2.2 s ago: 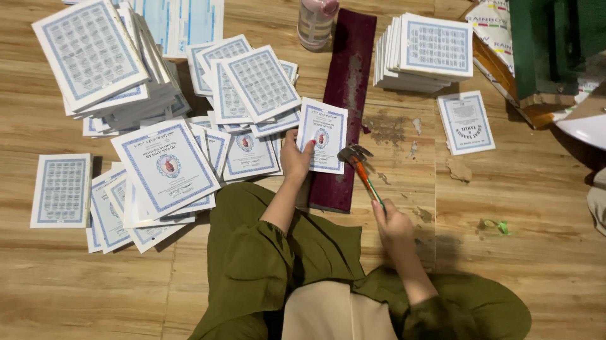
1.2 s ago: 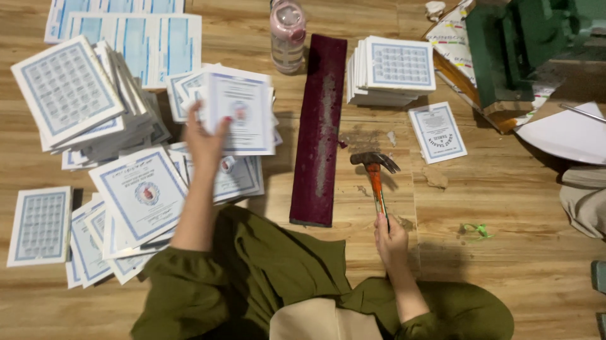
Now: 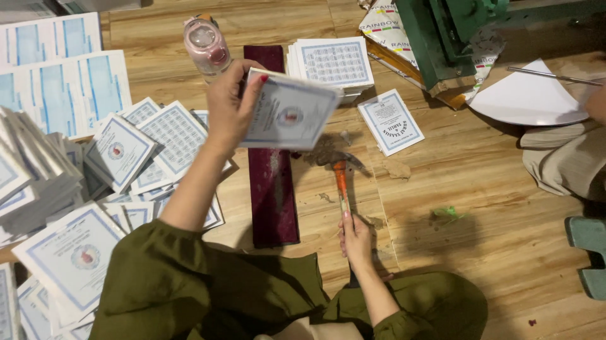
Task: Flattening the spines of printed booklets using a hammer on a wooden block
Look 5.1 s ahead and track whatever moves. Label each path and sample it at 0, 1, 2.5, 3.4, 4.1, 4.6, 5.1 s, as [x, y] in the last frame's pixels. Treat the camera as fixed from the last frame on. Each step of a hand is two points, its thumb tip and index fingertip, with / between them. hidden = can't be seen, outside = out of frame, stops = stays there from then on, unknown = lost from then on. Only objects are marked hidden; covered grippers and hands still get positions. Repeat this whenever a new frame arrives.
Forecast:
claw hammer with orange handle: [343, 191] [309, 203] [304, 194] [300, 178] [296, 206] [313, 201] [296, 205]
white booklet with blue border: [287, 111] [260, 177] [268, 186] [266, 187] [263, 183] stops
left hand: [263, 74]/[263, 69] [253, 194]/[246, 187] [266, 202]/[255, 198] [260, 203]/[249, 194] [256, 197]/[248, 191] [258, 201]/[249, 198] [257, 203]/[249, 199]
right hand: [348, 214]/[340, 228] [317, 235]/[324, 241] [313, 226]/[321, 230] [306, 207]/[312, 211] [306, 231]/[317, 233] [317, 231]/[324, 237] [307, 232]/[317, 240]

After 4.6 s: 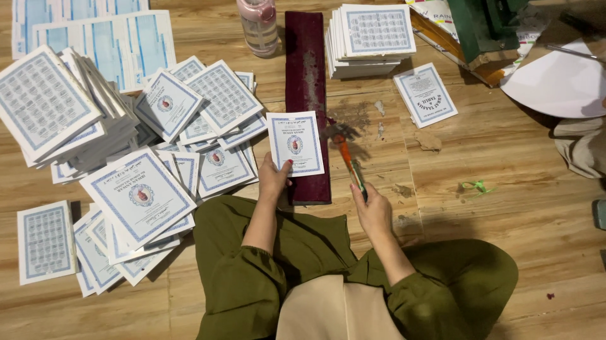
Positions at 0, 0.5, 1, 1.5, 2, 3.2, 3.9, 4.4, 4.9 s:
claw hammer with orange handle: [348, 161] [332, 163] [357, 150] [346, 158] [348, 157] [334, 158] [354, 157] [338, 163] [328, 146]
right hand: [351, 188]/[355, 196] [341, 187]/[350, 198] [358, 179]/[356, 191] [344, 188]/[351, 197] [353, 184]/[356, 189] [343, 180]/[352, 188] [353, 181]/[357, 192] [343, 188]/[354, 198] [331, 168]/[341, 175]

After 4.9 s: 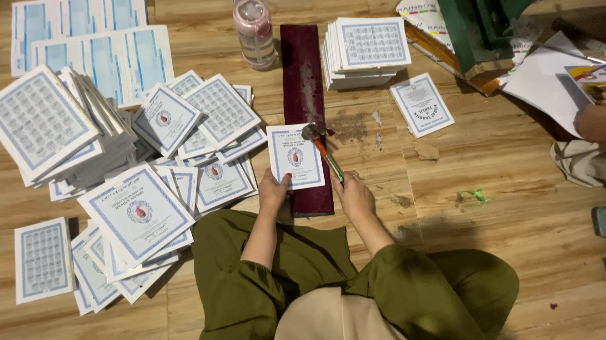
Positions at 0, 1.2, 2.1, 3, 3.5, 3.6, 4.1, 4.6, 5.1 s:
claw hammer with orange handle: [328, 157] [335, 173] [336, 182] [348, 181] [346, 175] [353, 166] [354, 157] [405, 158] [481, 150]
right hand: [331, 179]/[341, 186] [343, 202]/[346, 200] [344, 207]/[352, 213] [355, 201]/[361, 208] [352, 197]/[358, 205] [357, 184]/[365, 193] [354, 175]/[355, 178] [403, 164]/[392, 176] [486, 142]/[469, 160]

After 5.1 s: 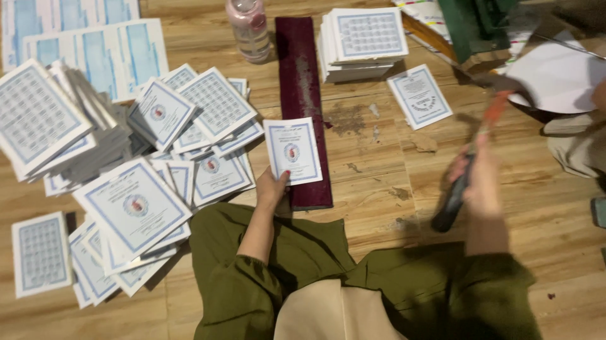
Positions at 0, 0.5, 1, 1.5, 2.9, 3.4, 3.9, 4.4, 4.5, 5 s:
claw hammer with orange handle: [478, 142] [330, 157] [335, 137] [340, 170] [338, 170] [368, 163] [338, 174] [352, 150] [351, 144] [335, 149]
white booklet with blue border: [293, 151] [299, 152] [299, 154] [299, 153] [164, 119] stops
white booklet with blue border: [369, 34] [369, 34] [369, 34] [369, 34] [371, 30] [301, 156] [298, 158] [294, 152] stops
left hand: [287, 172]/[279, 170] [289, 174]/[280, 169] [291, 176]/[282, 172] [290, 175]/[284, 174] [335, 50]/[344, 46] [319, 211]/[324, 180] [283, 168]/[272, 168] [281, 164]/[280, 163] [281, 166]/[275, 164] [288, 166]/[282, 174]
right hand: [483, 133]/[467, 152] [335, 177]/[346, 183] [337, 156]/[345, 165] [346, 190]/[356, 197] [344, 188]/[348, 195] [368, 183]/[364, 199] [342, 194]/[346, 206] [355, 170]/[351, 184] [352, 160]/[350, 170] [337, 170]/[345, 178]

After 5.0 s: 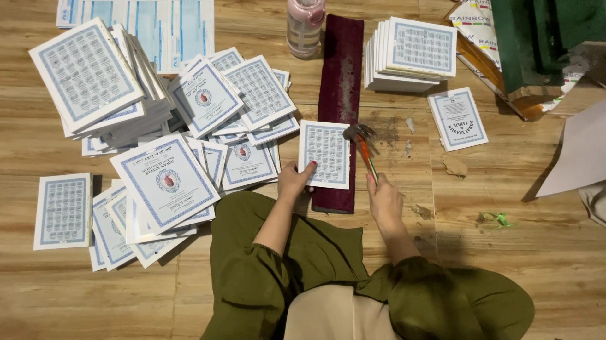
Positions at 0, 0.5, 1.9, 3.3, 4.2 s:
claw hammer with orange handle: [366, 156] [372, 160] [368, 188] [417, 183] [359, 187]
white booklet with blue border: [324, 154] [324, 151] [323, 145] [322, 156] [323, 185]
left hand: [314, 165]/[306, 171] [314, 164]/[309, 166] [311, 158]/[306, 159] [300, 158]/[296, 151] [303, 152]/[303, 159]
right hand: [366, 177]/[371, 187] [378, 181]/[384, 190] [373, 212]/[382, 211] [414, 198]/[402, 210] [368, 207]/[374, 214]

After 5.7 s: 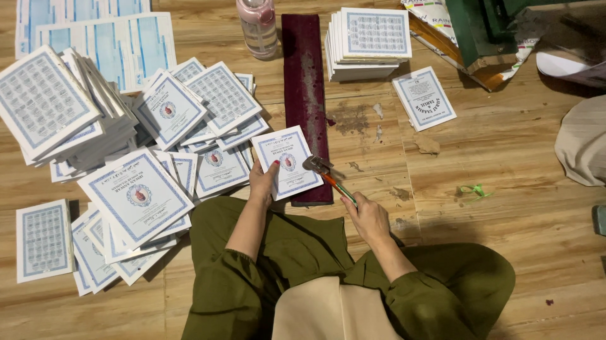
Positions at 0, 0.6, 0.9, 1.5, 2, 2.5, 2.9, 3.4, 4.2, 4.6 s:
claw hammer with orange handle: [333, 182] [335, 176] [338, 178] [341, 161] [340, 139] [331, 157] [327, 173] [332, 169] [341, 166] [336, 166]
white booklet with blue border: [287, 162] [298, 166] [297, 166] [294, 161] [297, 160] [294, 159] stops
left hand: [279, 160]/[272, 158] [292, 167]/[280, 167] [296, 170]/[281, 168] [290, 166]/[280, 164] [289, 164]/[281, 158] [287, 161]/[277, 157] [294, 169]/[286, 169] [291, 166]/[284, 166] stops
right hand: [346, 200]/[353, 205] [346, 194]/[354, 203] [342, 200]/[352, 203] [350, 179]/[349, 189] [341, 157]/[344, 164] [335, 181]/[340, 189] [330, 198]/[340, 204] [341, 192]/[348, 196] [347, 186]/[355, 196] [341, 187]/[349, 192]

